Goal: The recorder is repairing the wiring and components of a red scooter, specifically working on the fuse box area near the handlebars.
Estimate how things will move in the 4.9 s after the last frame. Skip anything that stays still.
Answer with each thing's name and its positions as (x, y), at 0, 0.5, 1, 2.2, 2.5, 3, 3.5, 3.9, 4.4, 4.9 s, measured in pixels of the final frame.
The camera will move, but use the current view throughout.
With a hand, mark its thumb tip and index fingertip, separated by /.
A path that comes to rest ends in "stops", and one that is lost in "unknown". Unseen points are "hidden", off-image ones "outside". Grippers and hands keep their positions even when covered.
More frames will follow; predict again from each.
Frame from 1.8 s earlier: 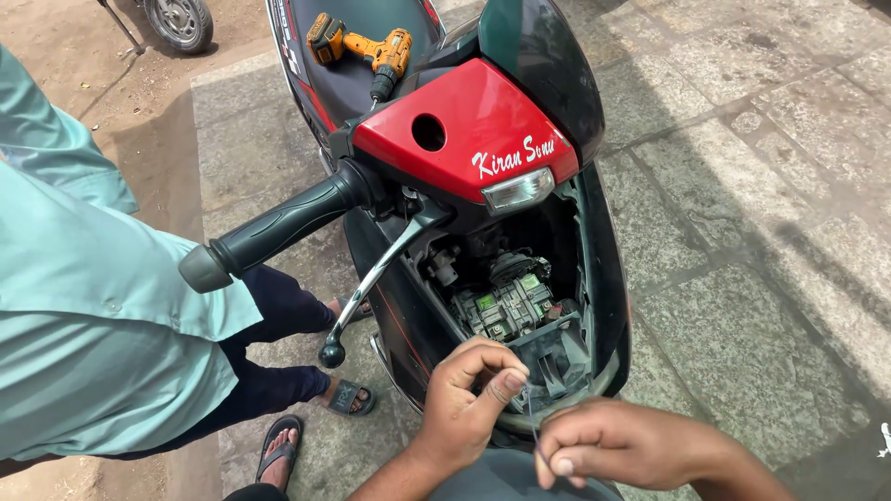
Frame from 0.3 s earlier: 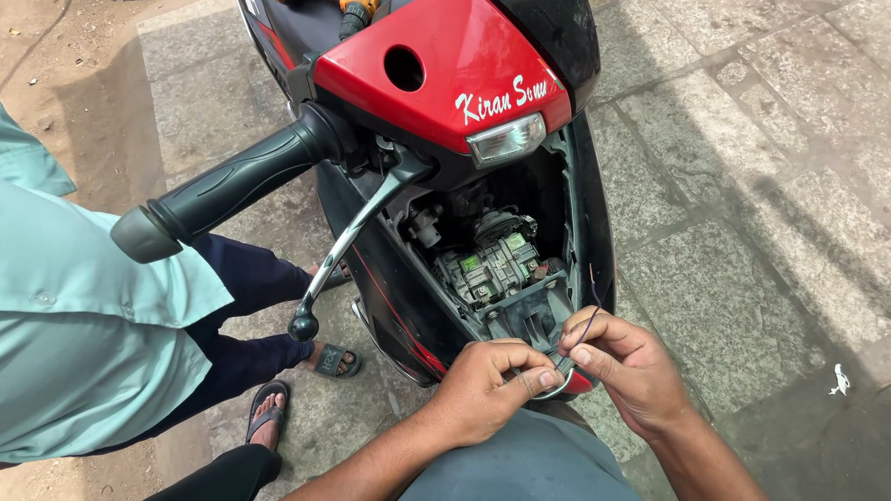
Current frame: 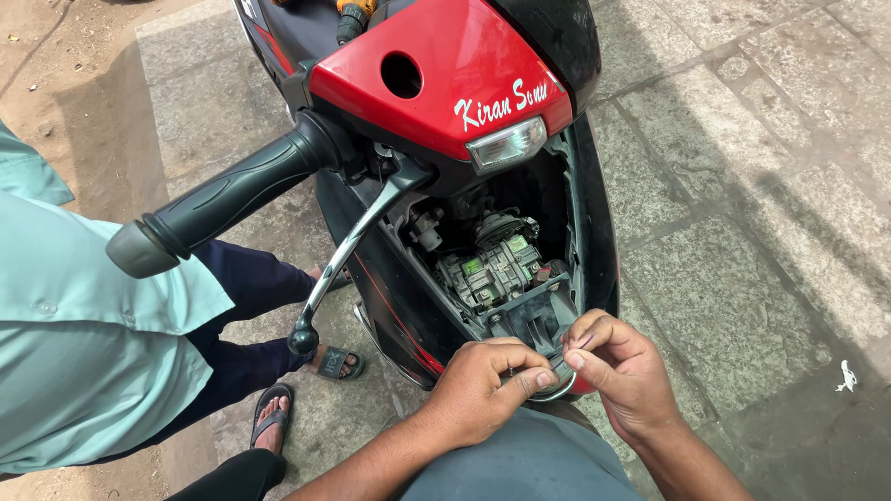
thin purple wire: (575, 344) (572, 329) (502, 285) (518, 300) (501, 269) hidden hidden hidden hidden hidden
left hand: (552, 378)/(551, 377) (493, 336)/(488, 337) (475, 347)/(465, 293) (491, 359)/(473, 294) (491, 359)/(473, 298) (489, 356)/(470, 298) (477, 336)/(468, 296) (486, 332)/(472, 278) (490, 326)/(467, 294) (489, 329)/(466, 299)
right hand: (571, 357)/(578, 354) (533, 338)/(527, 327) (493, 287)/(501, 284) (541, 310)/(541, 302) (525, 263)/(516, 256) (523, 262)/(520, 258) (536, 247)/(536, 247) (535, 255)/(533, 252) (536, 256)/(532, 253) (527, 262)/(523, 256)

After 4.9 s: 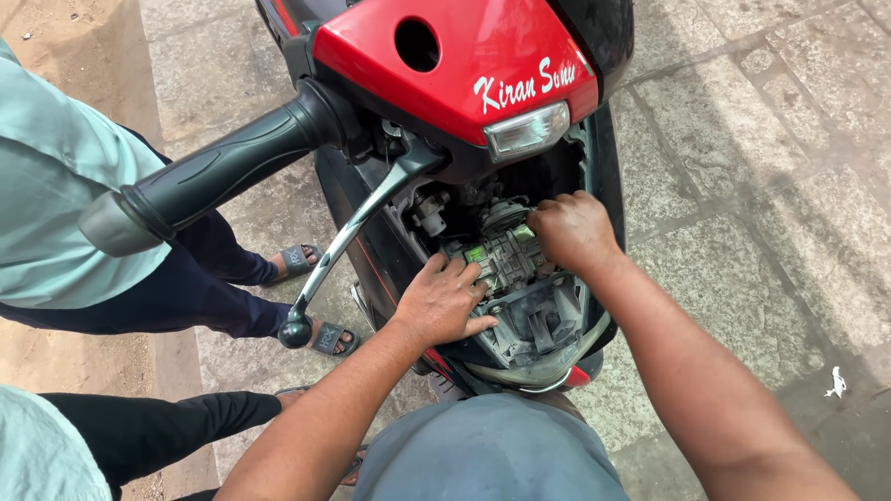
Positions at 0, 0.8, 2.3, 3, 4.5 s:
right hand: (537, 255)/(534, 248) (543, 240)/(541, 241) (536, 235)/(534, 232) (536, 229)/(539, 233) (544, 246)/(544, 243)

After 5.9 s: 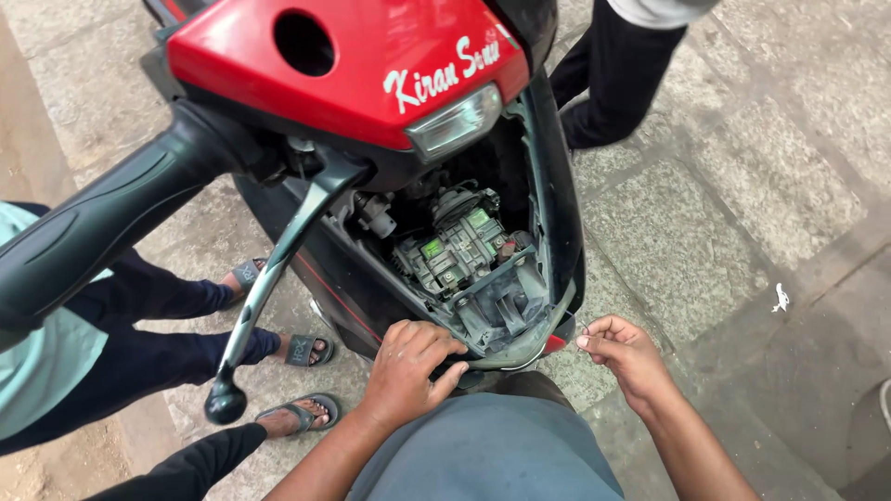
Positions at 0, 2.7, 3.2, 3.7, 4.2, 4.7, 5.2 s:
thin purple wire: (551, 352) (647, 316) (589, 334) hidden hidden hidden hidden
red-handled pliers: hidden hidden hidden (758, 439) (742, 358) (628, 401) (632, 376)
left hand: (463, 366)/(457, 346) (679, 291)/(663, 305) (587, 300)/(581, 312) (437, 440)/(431, 437) (311, 322)/(303, 320) (299, 294)/(309, 292) (512, 411)/(498, 391)

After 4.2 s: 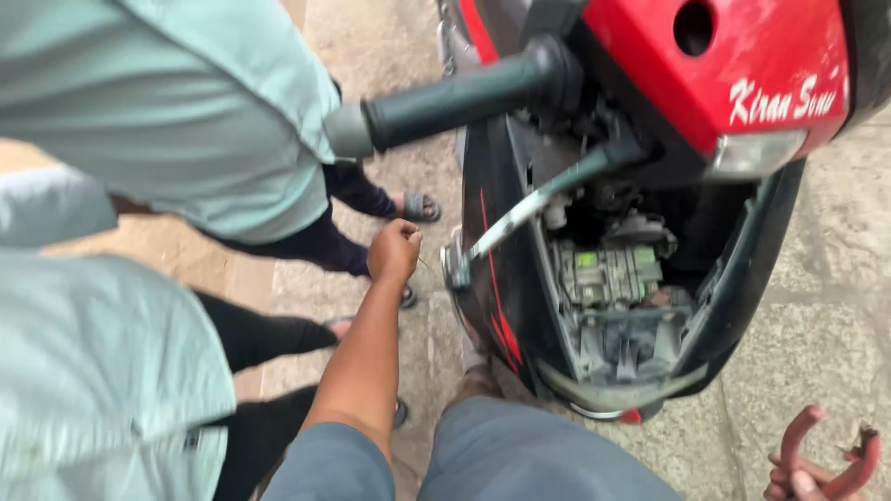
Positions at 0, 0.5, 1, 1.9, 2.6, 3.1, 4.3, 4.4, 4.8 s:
red-handled pliers: (828, 466) (703, 433) (728, 404) (765, 290) (816, 287) (796, 322) (692, 297) (692, 301) (700, 298)
left hand: (423, 238)/(416, 234) (417, 214)/(423, 218) (601, 374)/(590, 355) (770, 310)/(726, 288) (768, 267)/(758, 264) (656, 263)/(664, 259) (698, 240)/(712, 229) (695, 243)/(709, 231) (649, 359)/(679, 335)
right hand: (767, 452)/(774, 432) (685, 426)/(669, 407) (706, 399)/(688, 387) (768, 286)/(744, 276) (804, 308)/(831, 272) (841, 374)/(806, 327) (820, 281)/(730, 298) (825, 284)/(735, 299) (841, 288)/(746, 300)

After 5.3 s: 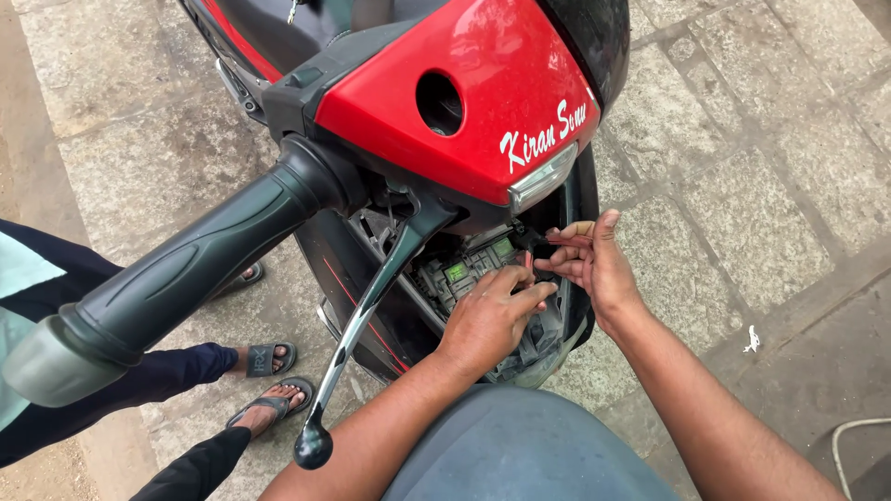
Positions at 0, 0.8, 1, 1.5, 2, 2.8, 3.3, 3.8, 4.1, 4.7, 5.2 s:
red-handled pliers: (540, 248) (569, 204) (577, 204) (571, 247) (664, 292) (638, 421) (745, 439) (844, 356) (885, 429) (571, 359) (581, 351)
left hand: (541, 311)/(551, 289) (585, 243)/(570, 169) (609, 232)/(608, 184) (510, 279)/(534, 210) (519, 252)/(511, 255) (516, 246)/(508, 236) (515, 244)/(508, 237) (470, 279)/(469, 272) (522, 251)/(519, 247) (520, 259)/(516, 257) (523, 276)/(523, 275)
right hand: (618, 215)/(560, 238) (539, 232)/(578, 203) (542, 225)/(579, 200) (546, 256)/(593, 222) (630, 280)/(701, 274) (665, 413)/(652, 382) (806, 470)/(790, 461) (793, 439)/(781, 411) outside (597, 384)/(559, 332) (610, 365)/(562, 342)

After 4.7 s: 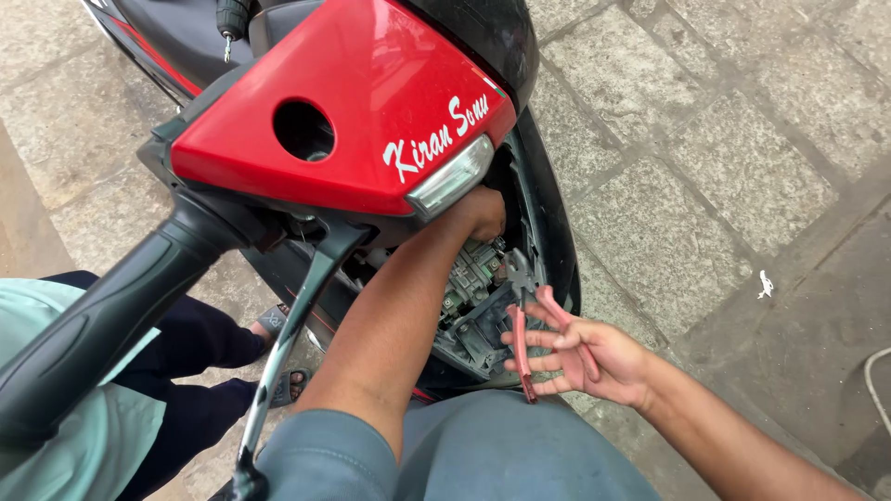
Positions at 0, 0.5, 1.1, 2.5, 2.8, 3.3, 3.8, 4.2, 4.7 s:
red-handled pliers: (535, 315) (540, 305) (524, 293) (688, 359) (704, 341) (715, 314) (665, 317) (650, 298) (644, 291)
blue blade fuse: hidden hidden hidden (628, 249) (642, 236) (648, 207) (553, 149) (528, 154) (501, 150)
left hand: (487, 229)/(486, 229) (492, 245)/(494, 245) (489, 248)/(496, 249) (643, 259)/(671, 228) (659, 267)/(675, 213) (663, 235)/(677, 179) (555, 162)/(551, 164) (508, 159)/(522, 168) (484, 158)/(498, 158)
right hand: (558, 334)/(523, 291) (568, 312)/(524, 299) (560, 303)/(527, 298) (696, 446)/(680, 316) (711, 446)/(690, 308) (734, 425)/(696, 279) (755, 407)/(636, 326) (728, 389)/(632, 309) (719, 384)/(630, 301)

